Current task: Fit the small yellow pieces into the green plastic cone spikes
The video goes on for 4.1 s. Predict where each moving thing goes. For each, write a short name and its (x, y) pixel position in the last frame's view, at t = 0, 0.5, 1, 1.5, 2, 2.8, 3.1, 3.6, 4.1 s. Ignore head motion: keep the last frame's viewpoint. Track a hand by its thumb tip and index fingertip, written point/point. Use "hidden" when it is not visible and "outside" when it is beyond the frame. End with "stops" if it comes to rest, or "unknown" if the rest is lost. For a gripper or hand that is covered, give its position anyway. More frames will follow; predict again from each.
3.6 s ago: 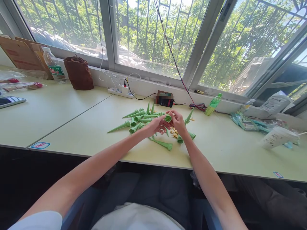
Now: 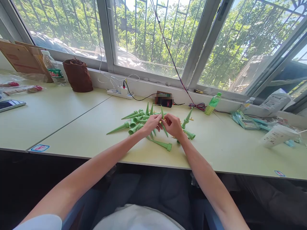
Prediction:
green plastic cone spike: (163, 114) (163, 114) (164, 114) (166, 116) (168, 118) stops
left hand: (164, 115)/(162, 121) (166, 114)/(164, 121) (170, 117)/(167, 122) (172, 122)/(169, 126) (168, 118)/(166, 126) (171, 120)/(168, 126) (171, 120)/(168, 127) (172, 120)/(168, 128) (176, 125)/(172, 126)
right hand: (163, 121)/(166, 122) (162, 121)/(165, 122) (168, 116)/(166, 114) (165, 115)/(165, 118) (168, 112)/(166, 117) (168, 113)/(167, 119) (167, 114)/(168, 120) (168, 114)/(167, 120) (171, 111)/(169, 118)

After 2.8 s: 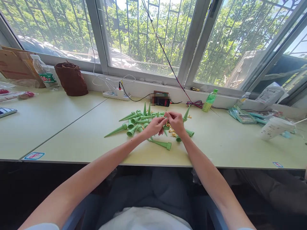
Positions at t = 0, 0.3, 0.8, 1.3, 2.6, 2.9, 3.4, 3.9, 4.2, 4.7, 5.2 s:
green plastic cone spike: (166, 118) (166, 118) (166, 118) (168, 118) (167, 118) (168, 118) (175, 115) (177, 114) stops
left hand: (169, 119)/(167, 126) (169, 119)/(167, 126) (170, 119)/(166, 127) (174, 124)/(170, 125) (173, 127)/(167, 127) (173, 126)/(170, 124) (168, 126)/(169, 127) (169, 129)/(169, 133) (169, 129)/(168, 134) (169, 130)/(167, 135) (169, 131)/(167, 136)
right hand: (165, 112)/(165, 118) (165, 113)/(166, 119) (165, 113)/(165, 120) (168, 110)/(167, 117) (167, 111)/(166, 117) (167, 111)/(168, 117) (176, 108)/(175, 110) (179, 109)/(177, 110) (179, 110)/(176, 112) (178, 112)/(175, 116) (179, 111)/(176, 116)

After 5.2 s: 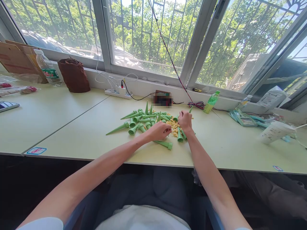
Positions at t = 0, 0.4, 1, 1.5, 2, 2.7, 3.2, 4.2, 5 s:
left hand: (171, 131)/(168, 135) (170, 131)/(168, 136) (171, 130)/(168, 135) (170, 121)/(165, 128) (164, 117)/(163, 114) (159, 116)/(159, 115) (161, 118)/(161, 118) (160, 121)/(162, 119) (161, 122)/(162, 119)
right hand: (181, 112)/(177, 116) (182, 112)/(179, 110) (183, 112)/(182, 105) (176, 116)/(172, 113) (166, 119)/(163, 117) (169, 119)/(166, 117) (169, 122)/(164, 121) (169, 124)/(165, 121) (168, 124)/(167, 124)

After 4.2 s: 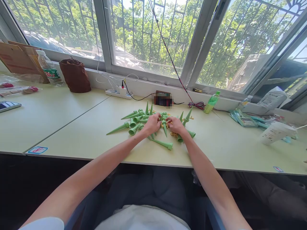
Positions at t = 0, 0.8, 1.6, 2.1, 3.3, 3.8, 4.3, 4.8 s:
green plastic cone spike: (165, 127) (164, 127) (164, 127) (164, 119) stops
left hand: (161, 121)/(162, 119) (161, 122)/(162, 119) (161, 122)/(162, 119) (162, 124)/(165, 120) (154, 124)/(157, 122) (156, 120)/(159, 120) (158, 119)/(161, 120) (159, 119)/(162, 122)
right hand: (169, 124)/(165, 122) (168, 124)/(167, 124) (168, 123)/(168, 122) (172, 114)/(172, 114) (168, 113)/(170, 120) (166, 115)/(169, 121) stops

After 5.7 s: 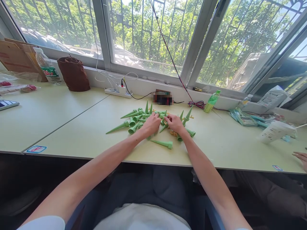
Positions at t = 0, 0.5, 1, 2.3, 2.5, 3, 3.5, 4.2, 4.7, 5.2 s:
left hand: (158, 123)/(158, 127) (156, 122)/(158, 127) (159, 123)/(161, 126) (160, 122)/(162, 121) (159, 122)/(160, 124) (159, 123)/(161, 124) (158, 124)/(161, 119) stops
right hand: (164, 117)/(166, 122) (164, 118)/(165, 123) (167, 118)/(167, 121) (173, 119)/(169, 118) stops

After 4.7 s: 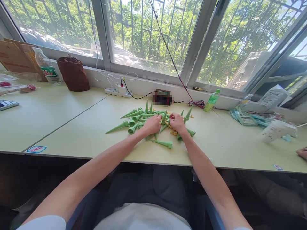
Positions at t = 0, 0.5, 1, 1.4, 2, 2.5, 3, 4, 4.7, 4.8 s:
left hand: (159, 124)/(162, 119) (160, 124)/(161, 120) (159, 124)/(159, 124) (159, 124)/(159, 125) (161, 125)/(160, 125) (161, 125)/(160, 125) (162, 123)/(160, 125) (159, 122)/(161, 122) (165, 113)/(168, 111) (165, 114)/(168, 111)
right hand: (171, 119)/(169, 119) (171, 119)/(168, 119) (171, 119)/(168, 120) (171, 119)/(168, 119) (171, 119)/(169, 120) (171, 119)/(169, 119) (171, 119)/(168, 119) (171, 119)/(169, 119) (168, 112)/(166, 113) (166, 113)/(164, 114)

